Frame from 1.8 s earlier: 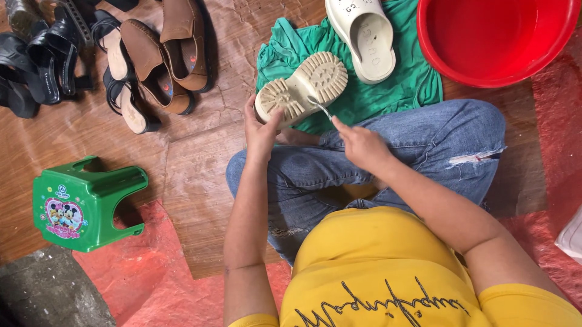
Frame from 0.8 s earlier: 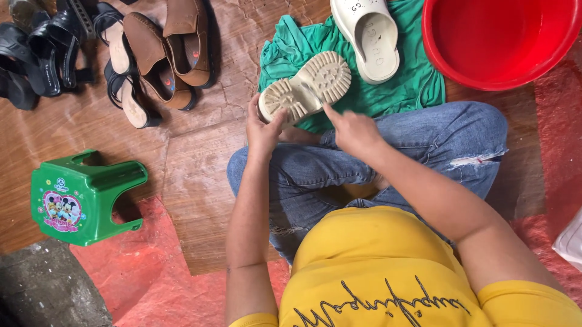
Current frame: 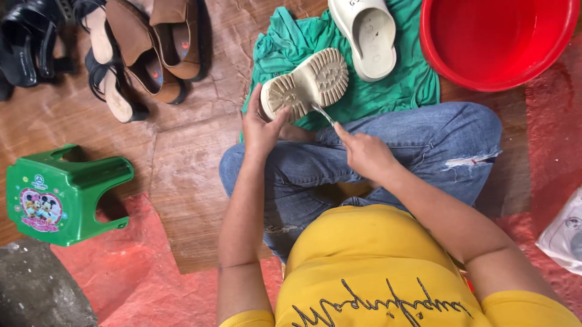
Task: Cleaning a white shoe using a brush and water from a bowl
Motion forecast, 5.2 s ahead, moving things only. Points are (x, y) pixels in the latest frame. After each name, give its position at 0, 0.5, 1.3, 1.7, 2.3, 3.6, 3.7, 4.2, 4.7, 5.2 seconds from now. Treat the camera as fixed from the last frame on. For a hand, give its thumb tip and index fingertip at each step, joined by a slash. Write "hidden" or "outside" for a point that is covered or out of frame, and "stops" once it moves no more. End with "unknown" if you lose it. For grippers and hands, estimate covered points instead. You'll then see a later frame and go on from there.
toothbrush: (330, 120) (334, 111) (330, 106) (322, 113) (313, 124) (318, 111) (318, 108) (318, 120) (321, 127) (322, 103)
left hand: (290, 109)/(259, 83) (290, 109)/(259, 85) (290, 111)/(258, 83) (287, 109)/(257, 85) (278, 107)/(250, 85) (295, 114)/(268, 80) (296, 113)/(268, 80) (292, 112)/(265, 78) (294, 111)/(264, 78) (296, 114)/(266, 84)
right hand: (347, 145)/(334, 125) (349, 137)/(335, 118) (344, 132)/(332, 111) (335, 142)/(324, 119) (327, 144)/(317, 129) (331, 126)/(323, 109) (323, 118)/(317, 102) (328, 140)/(322, 123) (332, 147)/(323, 131) (331, 129)/(320, 108)

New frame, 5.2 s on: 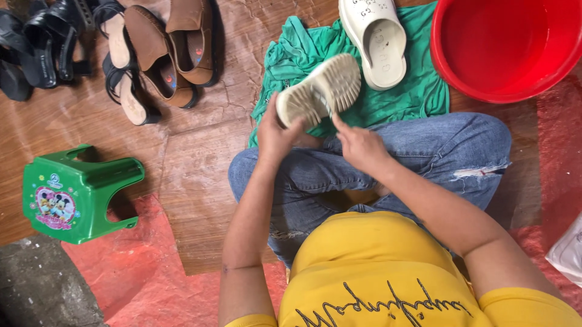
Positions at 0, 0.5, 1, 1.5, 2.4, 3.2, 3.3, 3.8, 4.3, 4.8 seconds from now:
toothbrush: (331, 111) (330, 114) (325, 101) (324, 100) (332, 125) (341, 121) (342, 122) (336, 114) (338, 110) (334, 103)
left hand: (305, 121)/(276, 91) (301, 117)/(272, 90) (300, 119)/(271, 92) (300, 117)/(271, 92) (292, 109)/(266, 96) (300, 115)/(272, 94) (303, 120)/(275, 91) stops
right hand: (339, 137)/(329, 116) (339, 140)/(329, 118) (331, 124)/(320, 108) (332, 124)/(321, 106) (347, 152)/(332, 130) (357, 146)/(344, 128) (359, 146)/(345, 128) (349, 137)/(338, 120) (353, 136)/(340, 117) (340, 127)/(329, 107)

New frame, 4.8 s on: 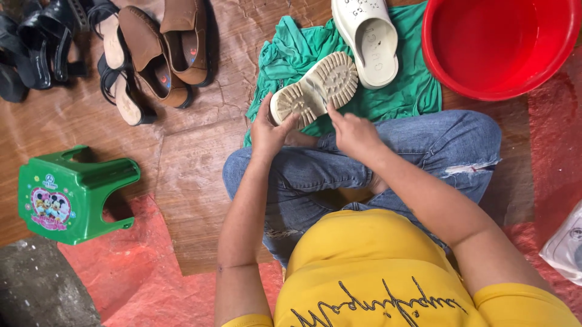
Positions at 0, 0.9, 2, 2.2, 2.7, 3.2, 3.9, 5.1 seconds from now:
toothbrush: (328, 102) (327, 116) (322, 120) (319, 114) (324, 117) (322, 116) (355, 112) hidden
right hand: (335, 126)/(323, 106) (339, 141)/(329, 121) (331, 145)/(319, 129) (327, 127)/(318, 113) (331, 122)/(323, 109) (329, 124)/(322, 110) (362, 128)/(353, 109) (549, 150)/(569, 136)

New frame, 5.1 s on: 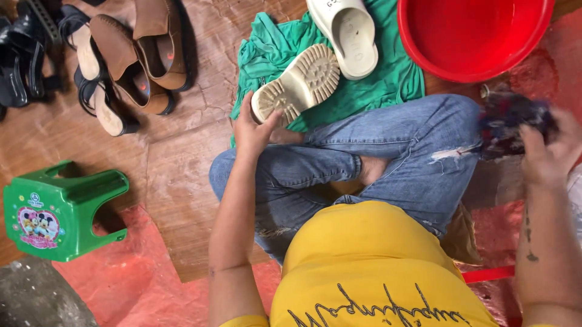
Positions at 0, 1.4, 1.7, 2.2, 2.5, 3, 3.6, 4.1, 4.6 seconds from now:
dark patterned rag: (514, 125) (337, 117) (315, 91) (306, 113) (317, 98) (316, 127) (303, 89) (316, 123) (298, 98)
right hand: (526, 127)/(544, 112) (336, 96)/(328, 96) (300, 71)/(305, 60) (315, 118)/(303, 117) (319, 85)/(311, 75) (318, 126)/(309, 120) (300, 92)/(295, 80) (318, 125)/(312, 122) (299, 108)/(297, 100)

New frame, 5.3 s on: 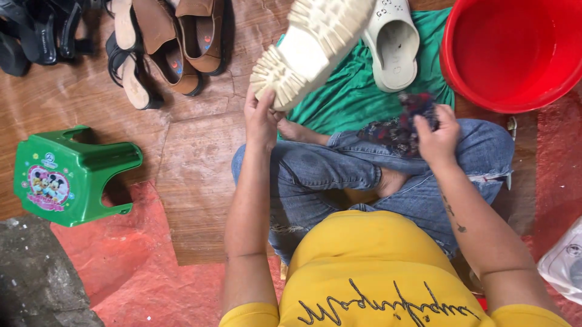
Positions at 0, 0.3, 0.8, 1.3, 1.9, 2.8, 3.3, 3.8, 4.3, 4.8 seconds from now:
white clog: (309, 47) (300, 42) (300, 63) (318, 73) (318, 77) outside stops
white clog: (391, 38) (391, 38) (391, 38) (391, 38) (391, 38) (391, 38) (387, 32) (386, 26) (378, 16) (331, 81)
dark patterned rag: (402, 127) (391, 129) (390, 128) (391, 124) (389, 125) (389, 121) (392, 117) (394, 113) (390, 120) (382, 119)
left hand: (272, 89)/(265, 76) (265, 88)/(259, 78) (308, 110)/(322, 92) (338, 121)/(324, 100) (316, 61)/(331, 76) (364, 68)/(355, 46) (405, 105)/(399, 57) (403, 90)/(388, 49) (394, 55)/(372, 27) (288, 75)/(311, 87)
right hand: (416, 117)/(421, 113) (401, 123)/(406, 117) (398, 124)/(405, 114) (394, 125)/(403, 114) (393, 128)/(400, 117) (395, 125)/(402, 115) (387, 127)/(395, 114) (387, 123)/(396, 111) (389, 122)/(397, 109) (379, 117)/(387, 102)

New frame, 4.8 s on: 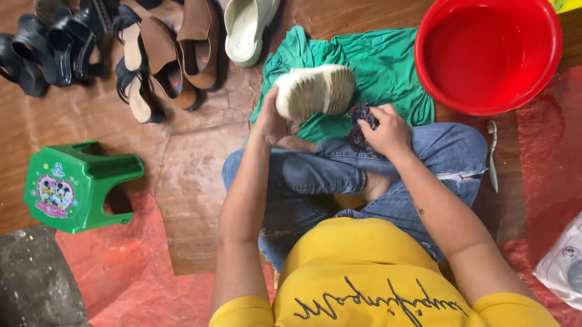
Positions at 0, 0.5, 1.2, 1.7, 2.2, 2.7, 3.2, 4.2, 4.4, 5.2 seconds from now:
white clog: (314, 92) (306, 85) (304, 84) (306, 85) (305, 85) (297, 84) (298, 84) (295, 88) (291, 89) (296, 91)
toothbrush: (492, 156) (492, 156) (492, 156) (536, 123) (470, 90) (468, 87) (453, 97) (323, 95) (313, 89) (323, 120)
dark patterned rag: (363, 125) (370, 90) stops
left hand: (274, 88)/(298, 99) (265, 83)/(268, 83) (267, 82)/(266, 84) (274, 80)/(273, 81) (273, 83)/(271, 84) (272, 83)/(263, 84) (268, 81)/(264, 79) (290, 90)/(270, 73) (280, 89)/(262, 76) (281, 91)/(264, 78)
right hand: (361, 124)/(368, 110) (455, 100)/(462, 90) (491, 172)/(494, 168) (521, 142)/(541, 133) (473, 101)/(469, 88) (467, 98)/(472, 87) (454, 109)/(458, 93) (337, 117)/(323, 98) (328, 111)/(315, 92) (338, 147)/(325, 128)

